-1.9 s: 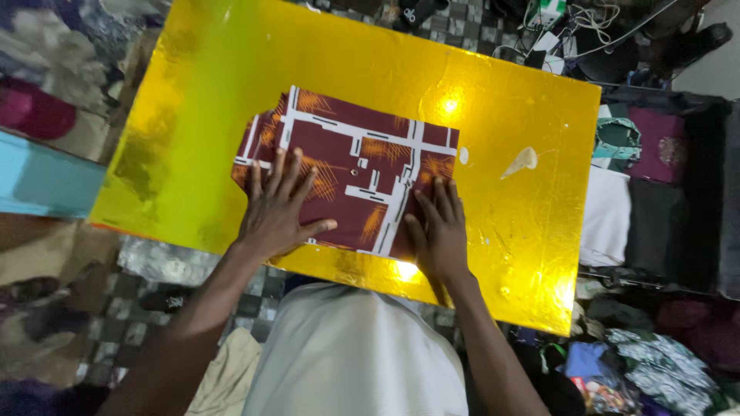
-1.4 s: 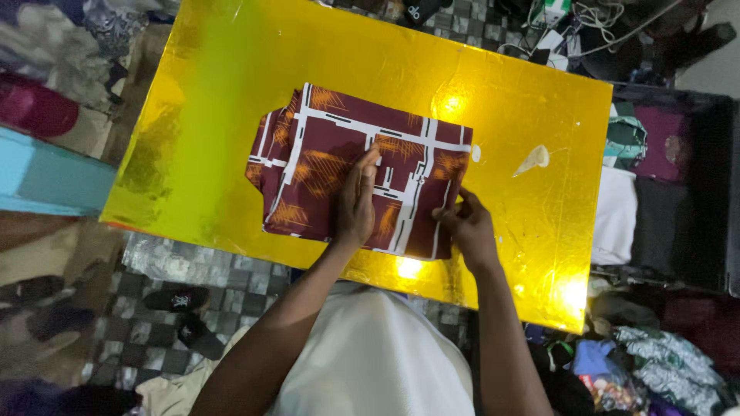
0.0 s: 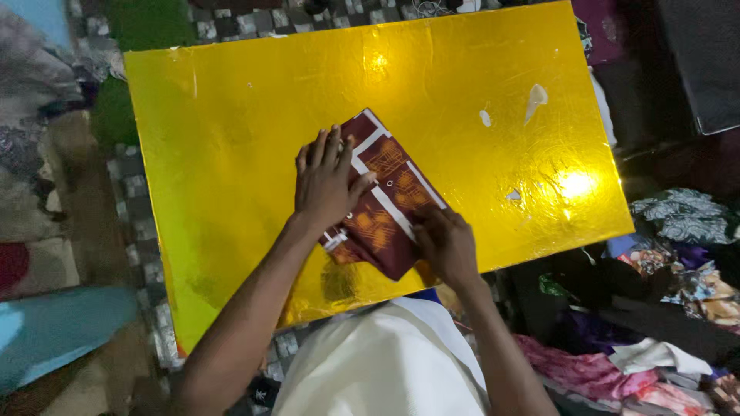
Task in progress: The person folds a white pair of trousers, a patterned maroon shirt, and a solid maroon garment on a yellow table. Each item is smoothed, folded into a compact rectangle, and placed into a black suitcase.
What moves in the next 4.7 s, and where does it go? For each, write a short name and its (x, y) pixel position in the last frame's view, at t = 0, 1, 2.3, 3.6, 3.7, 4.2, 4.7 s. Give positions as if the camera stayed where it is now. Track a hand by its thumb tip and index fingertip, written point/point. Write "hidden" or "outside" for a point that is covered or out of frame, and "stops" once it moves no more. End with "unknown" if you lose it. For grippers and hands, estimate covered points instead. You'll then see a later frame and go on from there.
patterned maroon shirt: (379, 196) (412, 156) (394, 174) outside outside outside outside
left hand: (369, 174)/(349, 136) (351, 134)/(345, 122) (353, 205)/(313, 186) (734, 249)/(719, 242) outside (676, 191)/(622, 198) (661, 87)/(660, 95)
right hand: (416, 229)/(418, 210) (476, 124)/(471, 113) (442, 166)/(465, 143) outside outside outside outside/(733, 156)

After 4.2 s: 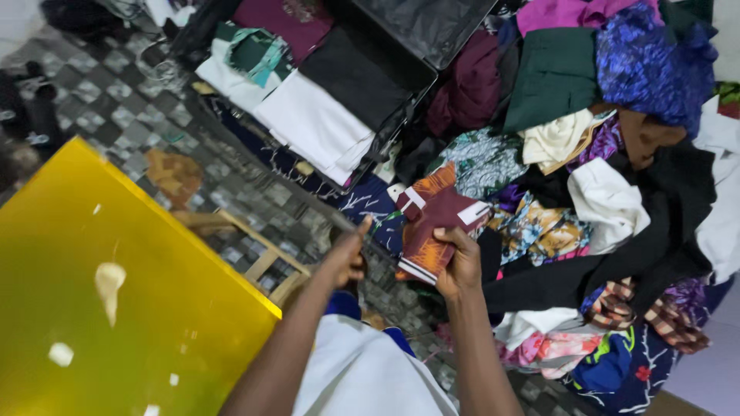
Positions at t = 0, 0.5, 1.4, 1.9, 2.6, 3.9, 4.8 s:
patterned maroon shirt: (437, 222) (359, 164) (303, 118) (291, 106) (310, 121) stops
solid maroon trousers: (465, 87) (465, 87) (465, 87) (465, 87) (465, 87) (431, 132) (378, 246)
left hand: (368, 221)/(355, 233) (282, 137)/(305, 131) (257, 103)/(254, 87) (273, 126)/(267, 74) (305, 126)/(300, 103) (472, 162)/(470, 176) (299, 352)/(293, 337)
right hand: (442, 234)/(435, 221) (393, 179)/(387, 163) (334, 141)/(343, 140) (304, 127)/(326, 94) (362, 165)/(371, 159) (511, 193)/(490, 192) (404, 315)/(378, 285)

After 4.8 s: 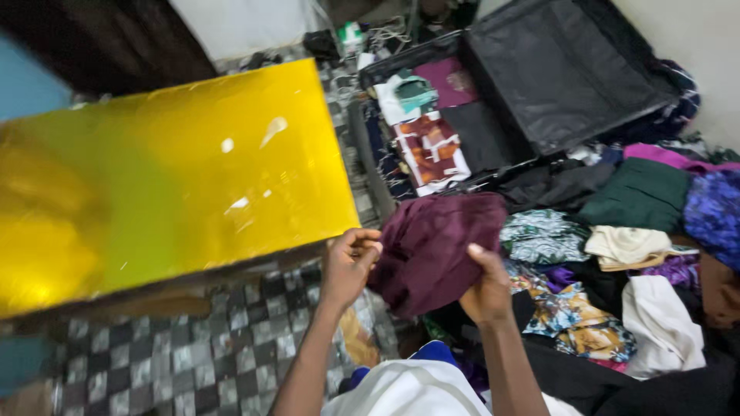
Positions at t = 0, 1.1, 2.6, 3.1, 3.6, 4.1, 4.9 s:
solid maroon trousers: (437, 248) (267, 314) (303, 279) (277, 179) (196, 205) (200, 193) (180, 192)
left hand: (378, 243)/(377, 234) (195, 342)/(164, 294) (188, 248)/(228, 240) outside (23, 258)/outside (44, 225)/(18, 209) outside
right hand: (475, 250)/(460, 227) (267, 328)/(254, 285) (276, 313)/(297, 244) (322, 161)/(330, 108) (254, 221)/(269, 199) (274, 173)/(278, 146) (338, 187)/(365, 180)

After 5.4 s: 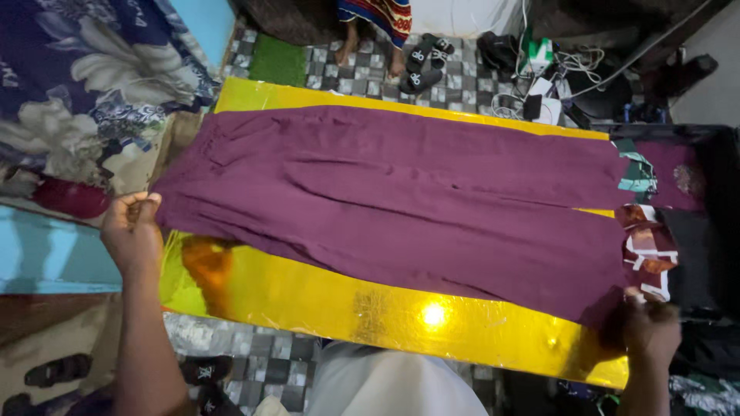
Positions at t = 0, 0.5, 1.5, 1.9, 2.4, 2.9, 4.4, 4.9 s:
solid maroon trousers: (393, 202) (414, 194) (398, 213) (403, 202) (408, 189) (367, 179) (392, 208) (390, 220)
left hand: (154, 198)/(147, 198) (178, 172)/(159, 168) (306, 236)/(275, 204) (308, 193)/(281, 166) (273, 133)/(258, 124) (229, 104)/(222, 98) (174, 189)/(169, 182) (217, 206)/(169, 176)
right hand: (628, 295)/(644, 306) (670, 256)/(669, 263) (544, 233)/(573, 217) (531, 194)/(560, 176) (543, 161)/(559, 155) (600, 136)/(604, 124) (680, 286)/(685, 277) (637, 289)/(628, 284)

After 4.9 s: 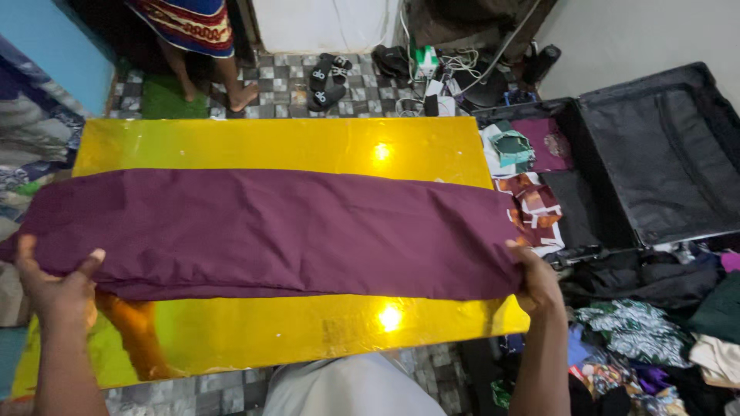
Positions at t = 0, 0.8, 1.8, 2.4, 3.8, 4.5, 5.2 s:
solid maroon trousers: (283, 233) (273, 229) (312, 222) (337, 247) (320, 235) (325, 239) (322, 244)
left hand: (100, 257)/(35, 235) (331, 231)/(320, 211) (401, 272)/(394, 221) (382, 226)/(419, 220) (245, 218)/(231, 200) (289, 262)/(265, 227) (150, 277)/(121, 298)
right hand: (513, 248)/(508, 245) (506, 220)/(520, 206) (537, 230)/(545, 234) (465, 246)/(459, 219) (482, 232)/(490, 210) (534, 237)/(539, 220) (275, 292)/(265, 268)

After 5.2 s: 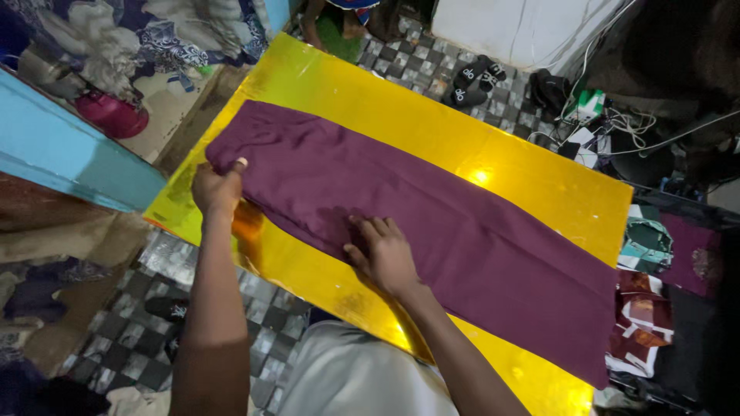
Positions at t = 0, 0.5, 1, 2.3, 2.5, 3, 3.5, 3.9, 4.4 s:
solid maroon trousers: (410, 225) (422, 219) (407, 221) (484, 244) (486, 245) (483, 252) (477, 255) (475, 257) (470, 249)
left hand: (246, 166)/(214, 170) (225, 119)/(254, 128) (236, 130)/(251, 107) (457, 218)/(459, 188) (431, 210)/(429, 180) (402, 160)/(406, 137) (395, 119)/(406, 113) (403, 150)/(393, 150) (400, 252)/(418, 196)
right hand: (354, 247)/(357, 221) (361, 177)/(377, 153) (407, 201)/(430, 185) (507, 221)/(475, 212) (472, 228)/(472, 224) (419, 240)/(421, 222) (359, 284)/(359, 264) (432, 235)/(458, 217) (460, 240)/(483, 226)

